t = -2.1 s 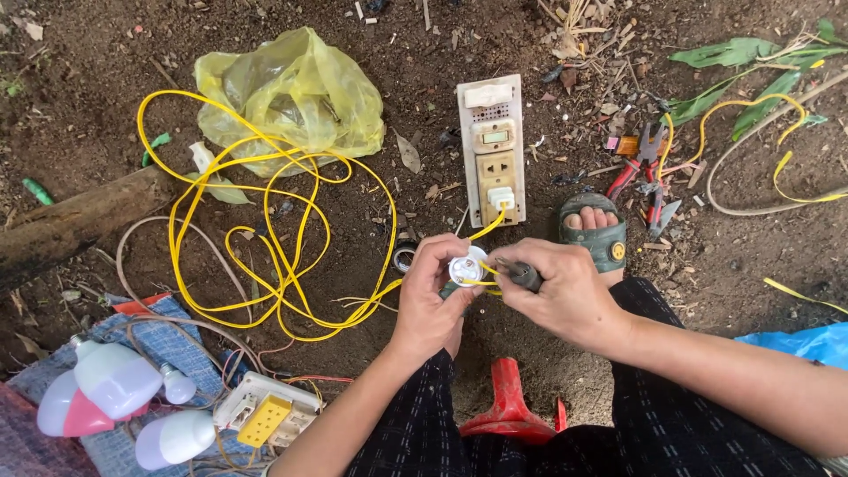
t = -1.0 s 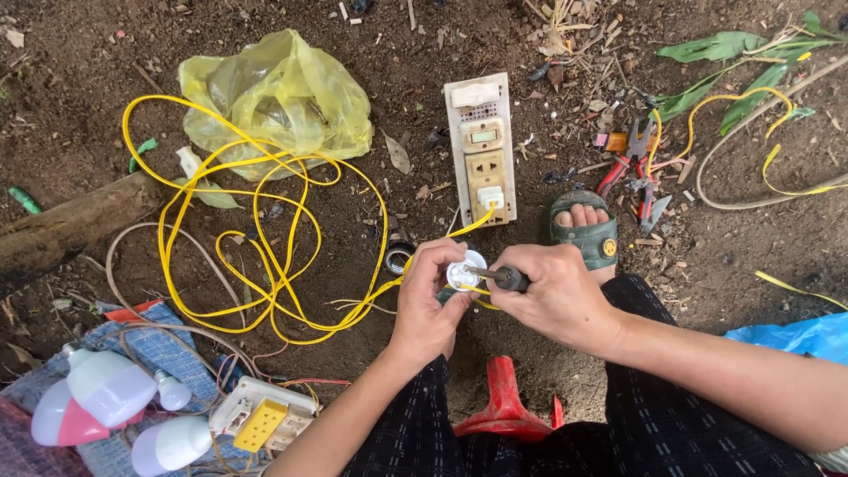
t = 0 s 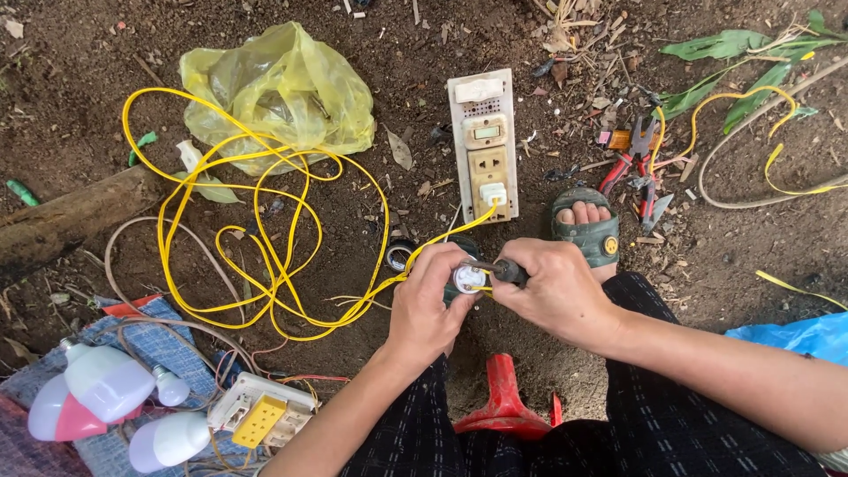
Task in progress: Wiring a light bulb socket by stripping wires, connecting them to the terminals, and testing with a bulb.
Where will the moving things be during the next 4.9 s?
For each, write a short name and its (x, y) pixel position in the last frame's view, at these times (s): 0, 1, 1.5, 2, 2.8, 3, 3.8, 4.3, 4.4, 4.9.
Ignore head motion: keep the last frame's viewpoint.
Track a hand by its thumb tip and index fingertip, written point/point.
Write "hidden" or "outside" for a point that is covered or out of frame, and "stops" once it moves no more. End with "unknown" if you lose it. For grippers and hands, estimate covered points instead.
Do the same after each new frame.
white bulb socket: (469, 278) (473, 284) (461, 284) (435, 417) (423, 354) (470, 456) (463, 461) (412, 349) (400, 360) (288, 455)
black-handled screwdriver: (505, 270) (502, 269) (522, 269) (577, 380) outside outside outside outside outside outside
long yellow wire: (276, 248) (275, 251) (293, 280) (340, 404) (321, 437) outside outside (292, 437) (278, 452) outside
left hand: (479, 288)/(469, 264) (478, 293)/(473, 270) (477, 307)/(470, 263) (445, 451)/(454, 389) (443, 369)/(431, 328) (499, 470)/(490, 431) (495, 469)/(482, 441) (435, 383)/(390, 299) (415, 401)/(369, 299) outside/(211, 410)
right hand: (491, 275)/(509, 285) (491, 279)/(504, 289) (498, 297)/(498, 292) (552, 409)/(550, 383) outside unknown

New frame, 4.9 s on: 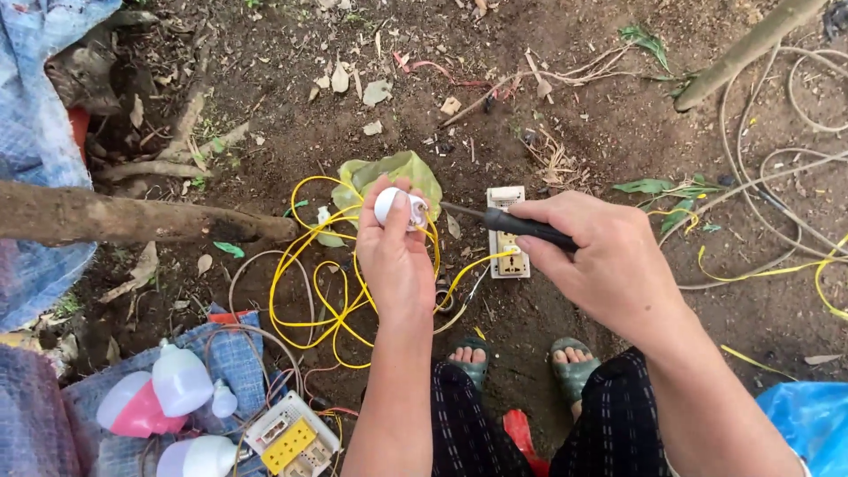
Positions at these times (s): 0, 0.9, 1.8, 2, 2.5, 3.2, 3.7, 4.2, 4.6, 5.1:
white bulb socket: (399, 208) (400, 201) (393, 203) (390, 203) (387, 203) (383, 202) (383, 204) (378, 204) (377, 210) (383, 214)
black-handled screwdriver: (504, 221) (490, 222) (482, 220) (479, 221) (475, 219) (473, 219) (470, 222) (453, 229) (447, 239) (450, 241)
long yellow wire: (338, 274) (333, 276) (346, 280) (346, 280) (347, 282) (346, 282) (347, 283) stops
left hand: (400, 202)/(385, 179) (415, 189)/(393, 171) (403, 191)/(380, 174) (399, 188)/(379, 173) (397, 188)/(375, 173) (393, 187)/(371, 172) (394, 188)/(372, 173) (386, 190)/(367, 175) (371, 190)/(363, 179) (375, 188)/(370, 183)
right hand: (529, 246)/(515, 211) (514, 243)/(501, 210) (501, 240)/(498, 211) (498, 242)/(492, 210) (492, 234)/(494, 216) (488, 235)/(489, 209) (485, 237)/(484, 218) (470, 245)/(461, 216) (462, 252)/(449, 240) (454, 259)/(448, 237)

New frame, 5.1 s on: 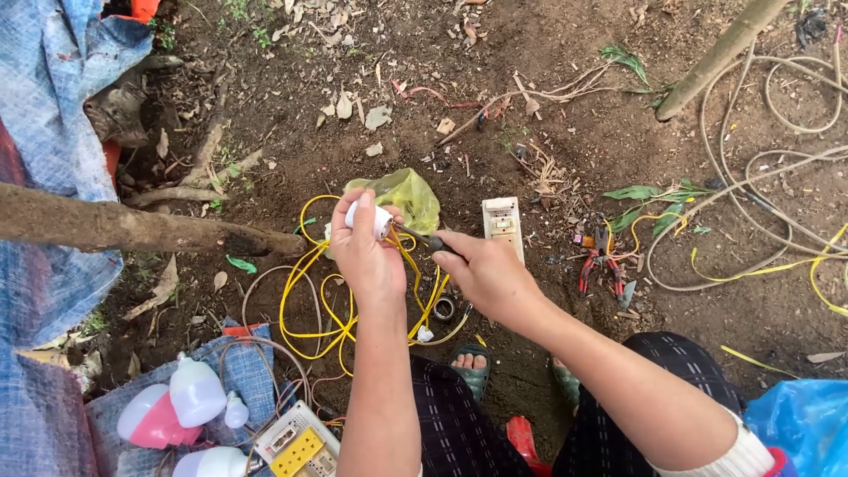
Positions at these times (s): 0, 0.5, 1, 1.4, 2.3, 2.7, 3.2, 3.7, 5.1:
white bulb socket: (371, 220) (372, 217) (375, 218) (373, 220) (416, 224) (433, 196) (474, 174) (517, 155) (539, 173)
black-handled screwdriver: (435, 242) (431, 238) (431, 238) (433, 245) (460, 219) (476, 202) (516, 187) (558, 175) (589, 167)
long yellow wire: (341, 291) (340, 290) (338, 291) (338, 290) (333, 280) (368, 285) (368, 283) (372, 285) (349, 287)
white socket cap: (424, 334) (424, 334) (424, 334) (424, 334) (424, 334) (424, 334) (435, 350) (441, 351) (524, 221)
left hand: (363, 196)/(358, 191) (368, 194)/(362, 188) (365, 196)/(363, 191) (367, 196)/(363, 191) (400, 215)/(413, 195) (371, 255)/(367, 228) (424, 358)/(441, 341) (441, 359)/(445, 352) (538, 220)/(528, 176)
right hand: (438, 259)/(433, 240) (439, 247)/(436, 229) (440, 247)/(438, 223) (436, 252)/(432, 239) (438, 232)/(426, 211) (456, 207)/(437, 181) (497, 192)/(479, 154) (537, 180)/(533, 133) (531, 210)/(544, 163)

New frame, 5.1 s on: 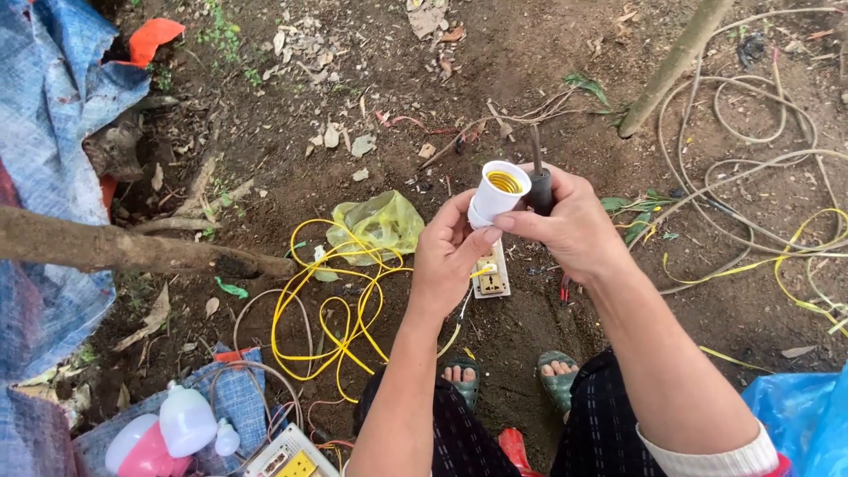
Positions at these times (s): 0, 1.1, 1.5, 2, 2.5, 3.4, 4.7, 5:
white bulb socket: (500, 191) (494, 206) stops
black-handled screwdriver: (539, 182) (526, 187) stops
white socket cap: (478, 219) (470, 228) stops
left hand: (502, 228)/(492, 195) (501, 235)/(468, 209) (491, 235)/(469, 206) (500, 235)/(467, 199) (502, 235)/(465, 194) (496, 246)/(481, 202) stops
right hand: (496, 221)/(504, 183) (494, 227)/(501, 185) (484, 228)/(494, 185) stops

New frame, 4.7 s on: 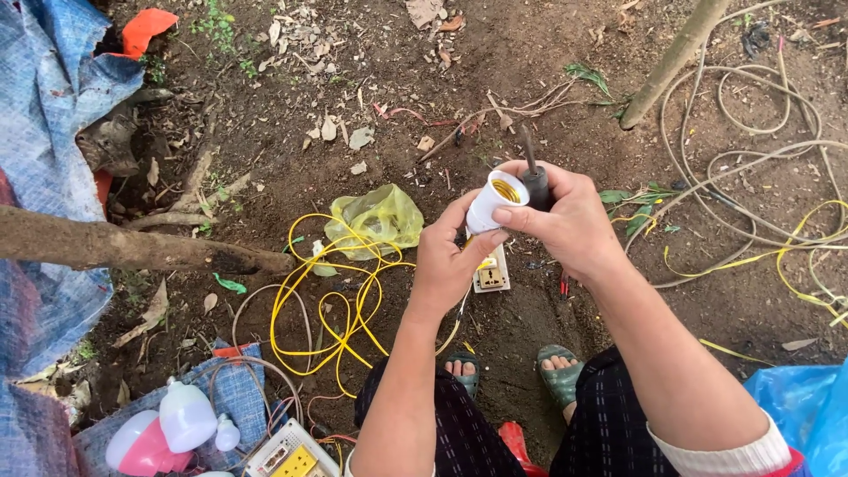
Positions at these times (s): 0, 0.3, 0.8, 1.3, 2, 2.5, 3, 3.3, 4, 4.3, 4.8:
white bulb socket: (498, 199) (496, 199) (497, 201) (498, 204) (473, 236) (471, 226) (445, 190) (455, 209) (462, 208) (461, 212) (491, 209)
black-handled screwdriver: (534, 179) (532, 179) (533, 180) (534, 187) (580, 186) (551, 203) (521, 203) (487, 223) (492, 222) (489, 224) (518, 218)
long yellow wire: (343, 297) (343, 297) (345, 298) (345, 297) (342, 297) (343, 297) (339, 299) (347, 295) (313, 331) (302, 343) (302, 326)
white socket cap: (478, 223) (477, 222) (477, 223) (479, 225) hidden hidden (444, 218) (448, 236) (469, 238) (469, 240) (500, 236)
left hand: (506, 238)/(487, 195) (504, 235)/(486, 197) (504, 235)/(485, 199) (505, 230)/(482, 194) (498, 234)/(485, 215) (491, 230)/(480, 208) (470, 216)/(454, 185) (466, 233)/(436, 193) (299, 475)/(291, 466) outside (236, 473)/(214, 470)
right hand: (488, 220)/(500, 177) (486, 219)/(500, 176) (486, 222)/(498, 176) (482, 229)/(493, 176) (526, 183)/(520, 194) (503, 204)/(492, 199) (481, 208)/(473, 187) (452, 243)/(450, 225) (468, 231)/(461, 216) (465, 228)/(464, 217) (491, 221)/(495, 202)

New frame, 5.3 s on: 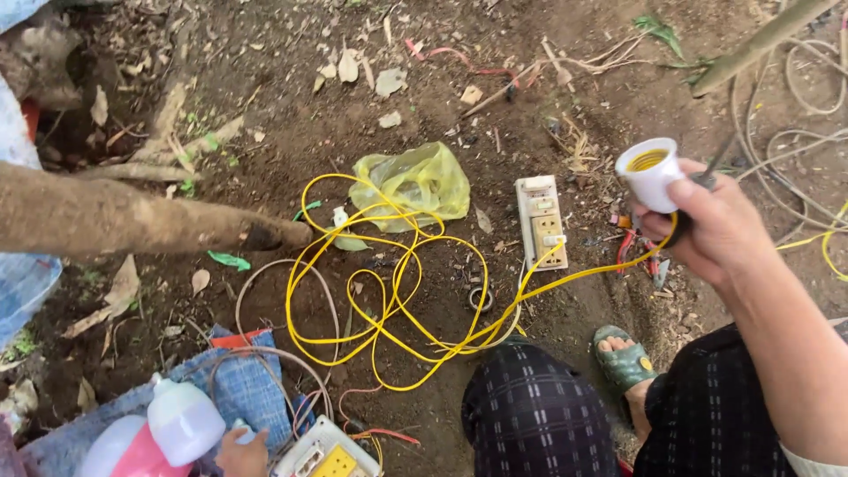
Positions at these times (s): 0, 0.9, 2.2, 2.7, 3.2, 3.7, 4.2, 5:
white bulb socket: (652, 172) (643, 229) (631, 235) (624, 240) (619, 242) (624, 236) (626, 239) (608, 253)
black-handled screwdriver: (701, 183) (702, 222) (679, 240) (671, 236) (668, 238) (670, 237) (671, 246) (648, 247)
long yellow wire: (391, 282) (531, 290) (475, 298) (468, 301) (469, 302) (470, 303) (479, 304) (463, 297)
white socket cap: (665, 203) (679, 230) (659, 240) (648, 249) (643, 251) (649, 244) (653, 246) (623, 269)
small white light bulb: (242, 432) (552, 230) (611, 222) (624, 223) (642, 229) (627, 222) (612, 225) (651, 226)
left hand: (263, 432)/(242, 431) (565, 246)/(522, 201) (627, 231)/(594, 177) (638, 242)/(592, 167) (653, 251)/(609, 164) (662, 237)/(570, 155) (643, 225)/(598, 172) (702, 250)/(628, 164)
right hand: (671, 191)/(642, 167) (648, 268)/(649, 212) (636, 265)/(631, 220) (630, 263)/(612, 228) (629, 268)/(613, 231) (631, 266)/(618, 229) (631, 276)/(621, 229) (616, 278)/(587, 261)

